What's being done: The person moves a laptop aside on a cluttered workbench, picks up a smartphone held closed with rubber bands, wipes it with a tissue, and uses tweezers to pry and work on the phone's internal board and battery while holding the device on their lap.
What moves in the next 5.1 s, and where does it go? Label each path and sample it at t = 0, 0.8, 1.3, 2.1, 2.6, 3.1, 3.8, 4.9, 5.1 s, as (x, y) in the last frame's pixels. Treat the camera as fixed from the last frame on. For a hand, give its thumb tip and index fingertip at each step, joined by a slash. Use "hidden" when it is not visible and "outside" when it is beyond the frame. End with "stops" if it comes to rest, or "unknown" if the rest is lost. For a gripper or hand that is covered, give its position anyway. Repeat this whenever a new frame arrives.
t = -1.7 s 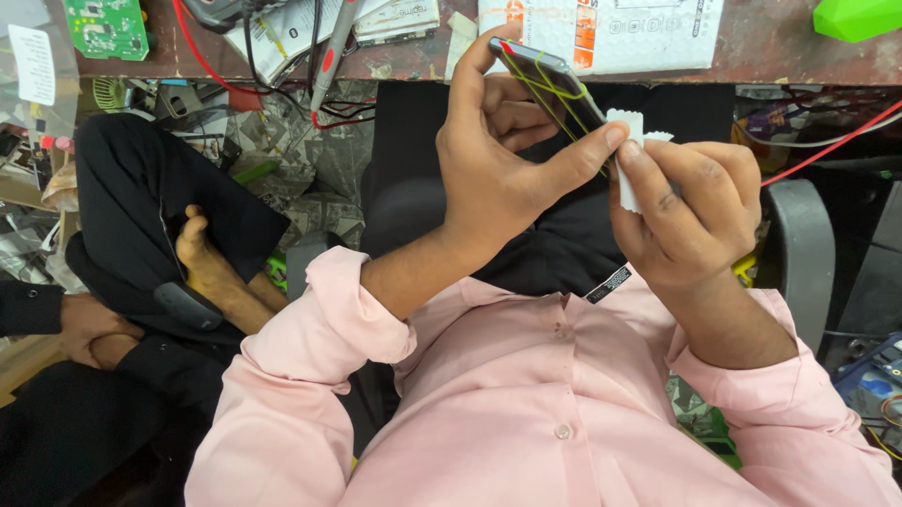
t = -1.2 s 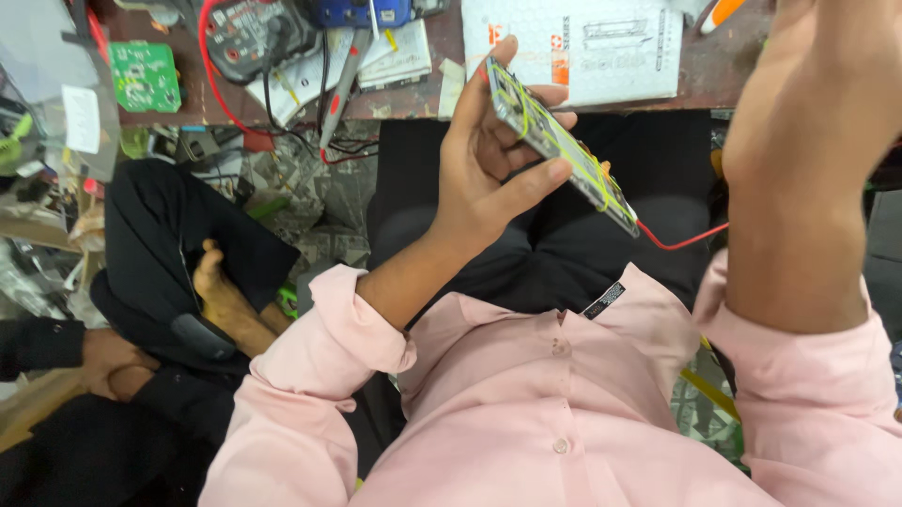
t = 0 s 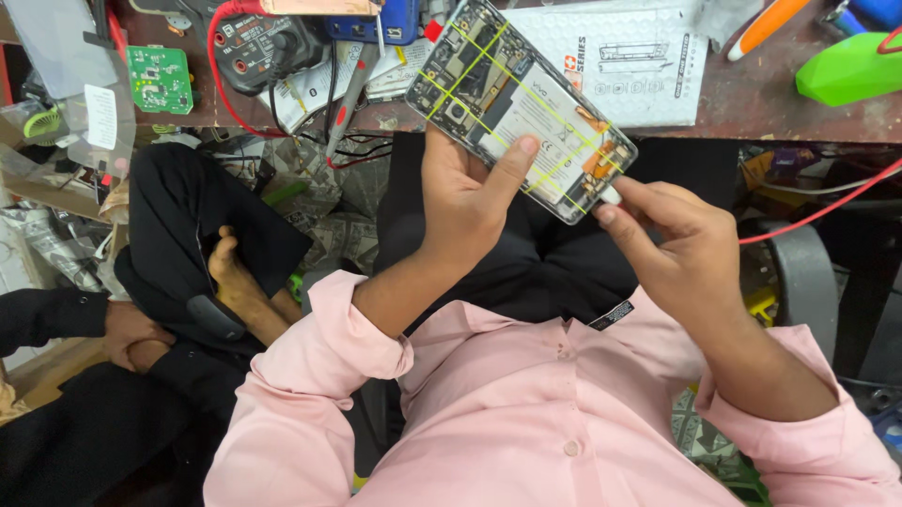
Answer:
opened smartphone with yellow rubber bands: (521, 113) (526, 141) (607, 205) (610, 209) (612, 204) (581, 195) (568, 203) (545, 206) (544, 187)
red charging cable: (803, 220) (817, 189) (780, 177) stops
left hand: (527, 145)/(499, 103) (533, 171)/(510, 112) (576, 245)/(595, 178) (574, 242)/(606, 178) (577, 239)/(609, 177) (560, 231)/(571, 169) (546, 230)/(551, 185) (523, 247)/(595, 159) (526, 227)/(595, 124)
right hand: (607, 214)/(621, 172) (616, 226)/(646, 204) (625, 216)/(646, 213) (619, 212)/(642, 213) (622, 207)/(646, 204) (598, 197)/(612, 186) (592, 211)/(616, 206) outside (713, 44)/(729, 30)

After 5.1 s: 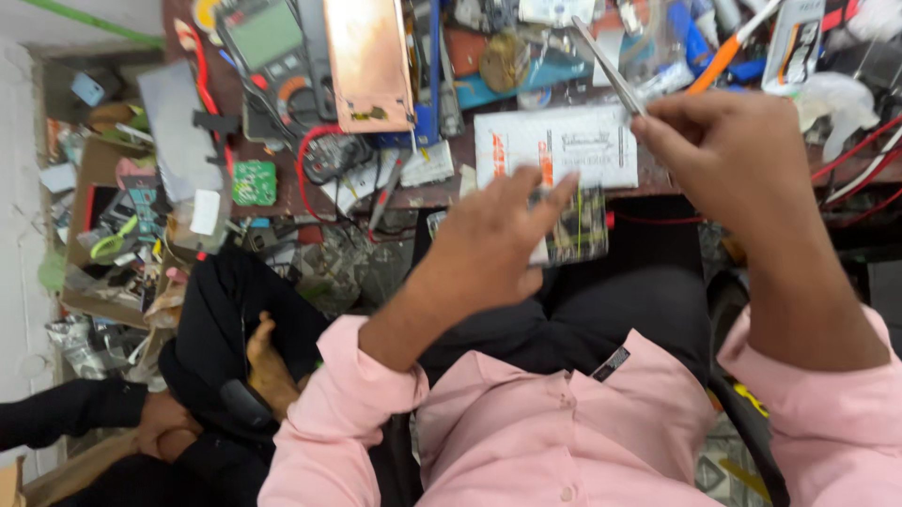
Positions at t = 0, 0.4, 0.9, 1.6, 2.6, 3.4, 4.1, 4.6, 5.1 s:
opened smartphone with yellow rubber bands: (543, 230) (561, 162) (561, 166) (547, 166) (546, 171) stops
metal tweezers: (626, 93) (750, 218) (735, 222) (696, 197) (690, 201) stops
left hand: (533, 267)/(572, 176) (538, 194)/(598, 125) (565, 200)/(604, 133) (569, 206)/(568, 181) (567, 208)/(555, 200) (559, 208)/(565, 197) (564, 208)/(557, 201) (561, 209)/(565, 200) (563, 210)/(570, 195)
right hand: (644, 123)/(653, 115) (682, 261)/(694, 229) (673, 219)/(695, 206) (644, 203)/(678, 194) (645, 205)/(678, 198) (656, 205)/(687, 197) (661, 208)/(690, 199) (661, 210)/(691, 201) (656, 204)/(689, 198)

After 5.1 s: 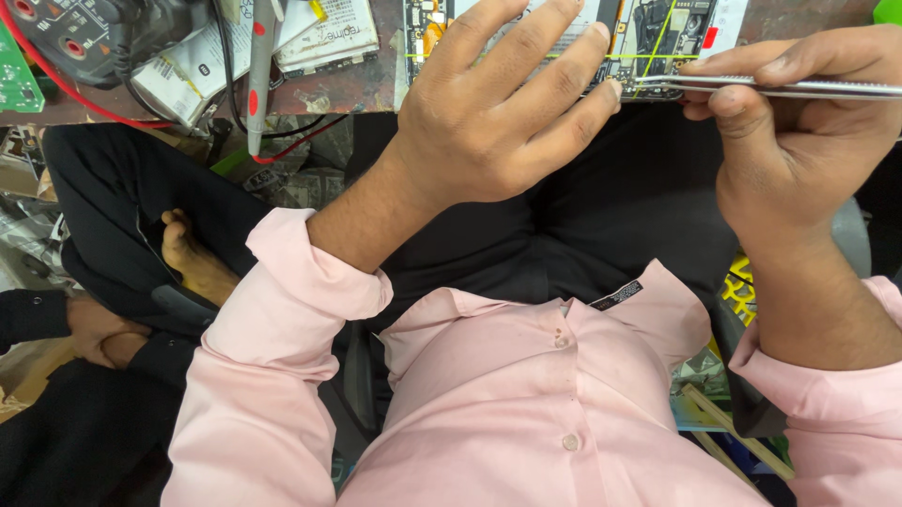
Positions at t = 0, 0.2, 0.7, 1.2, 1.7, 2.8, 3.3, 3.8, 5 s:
opened smartphone with yellow rubber bands: (555, 34) (556, 35) (559, 38) (560, 40) (560, 43) (562, 46) (563, 47) stops
right hand: (727, 89)/(788, 81) (724, 88)/(786, 81) (729, 87)/(791, 80) (729, 87)/(787, 80) (732, 98)/(779, 84) (736, 103)/(786, 90) (737, 107)/(784, 95) (737, 111)/(788, 98) (742, 123)/(795, 112)

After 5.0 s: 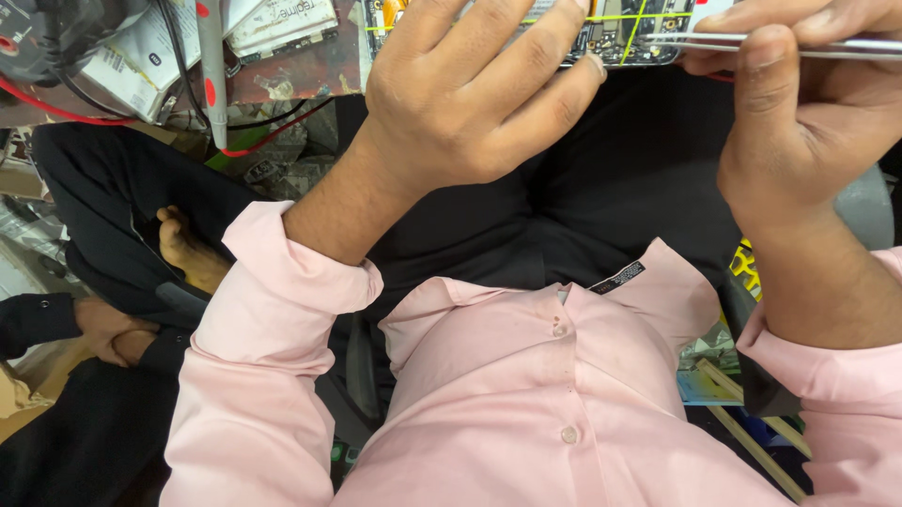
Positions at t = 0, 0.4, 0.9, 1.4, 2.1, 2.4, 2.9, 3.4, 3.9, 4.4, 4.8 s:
metal tweezers: (789, 45) (797, 68) (771, 72) (762, 75) (747, 83) (747, 78) (750, 76) stops
left hand: (545, 74)/(568, 48) (556, 70)/(563, 57) (561, 78)/(529, 69) (544, 78)/(539, 51) (562, 77)/(541, 61) (508, 75)/(487, 48) (506, 76)/(529, 51) (522, 82)/(546, 54) (528, 87)/(551, 49) stops
right hand: (733, 80)/(792, 64) (734, 89)/(792, 73) (726, 84)/(787, 68) (716, 83)/(772, 62) (692, 80)/(757, 58) (693, 86)/(754, 66) (698, 78)/(762, 62) (687, 78)/(760, 61) (694, 78)/(761, 62) (693, 73)/(757, 65) (688, 77)/(751, 63)

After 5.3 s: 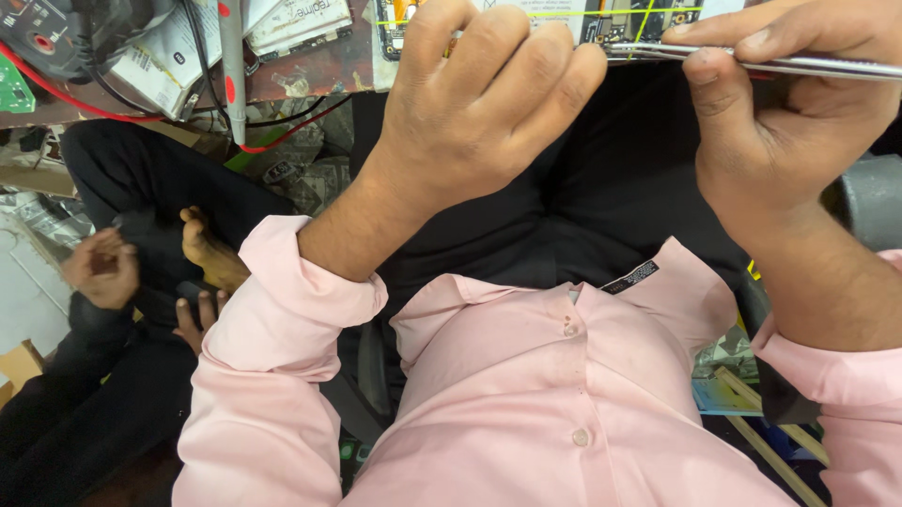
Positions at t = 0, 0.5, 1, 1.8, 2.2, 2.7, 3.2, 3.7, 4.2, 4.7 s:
metal tweezers: (764, 62) (763, 64) (756, 63) (759, 63) (760, 63) (754, 56) (755, 45) (788, 34) (798, 38) (819, 54)
right hand: (701, 72)/(768, 56) (699, 71)/(762, 57) (698, 69)/(762, 54) (693, 65)/(752, 50) (691, 65)/(750, 51) (701, 71)/(749, 48) (691, 67)/(716, 47) (741, 50)/(739, 43) (766, 53)/(762, 28) (775, 62)/(773, 36)

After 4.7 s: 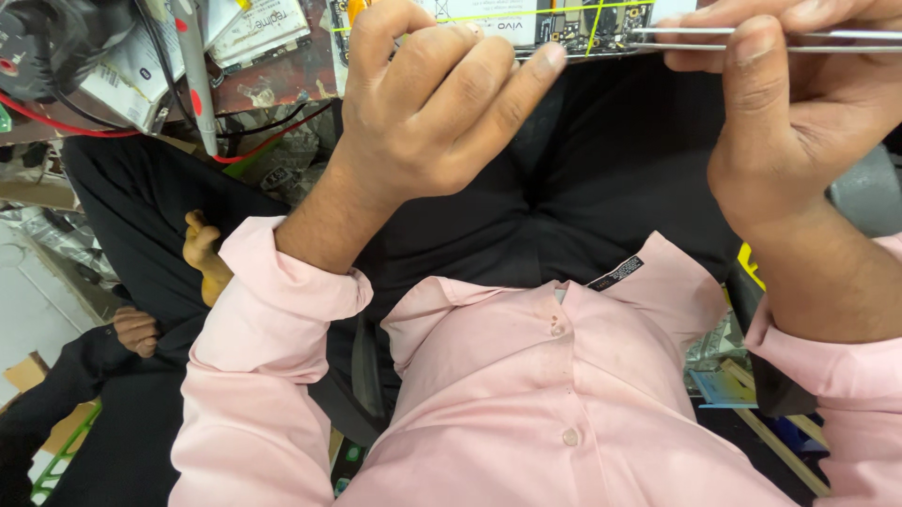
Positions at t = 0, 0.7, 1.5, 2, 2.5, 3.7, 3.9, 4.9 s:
metal tweezers: (782, 41) (792, 33) (800, 35) (797, 35) (795, 33) (775, 39) (770, 41) (761, 39)
left hand: (497, 73)/(540, 45) (498, 68)/(546, 43) (500, 67)/(548, 42) (500, 65)/(548, 40) (505, 74)/(550, 50) (541, 68)/(586, 37) (537, 62)/(587, 37) (540, 73)/(586, 47)
right hand: (739, 50)/(737, 25) (740, 35)/(739, 14) (736, 37)/(742, 18) (737, 34)/(743, 21) (735, 39)/(743, 25) (721, 51)/(737, 46) (719, 47)/(734, 42) (705, 49)/(726, 47)

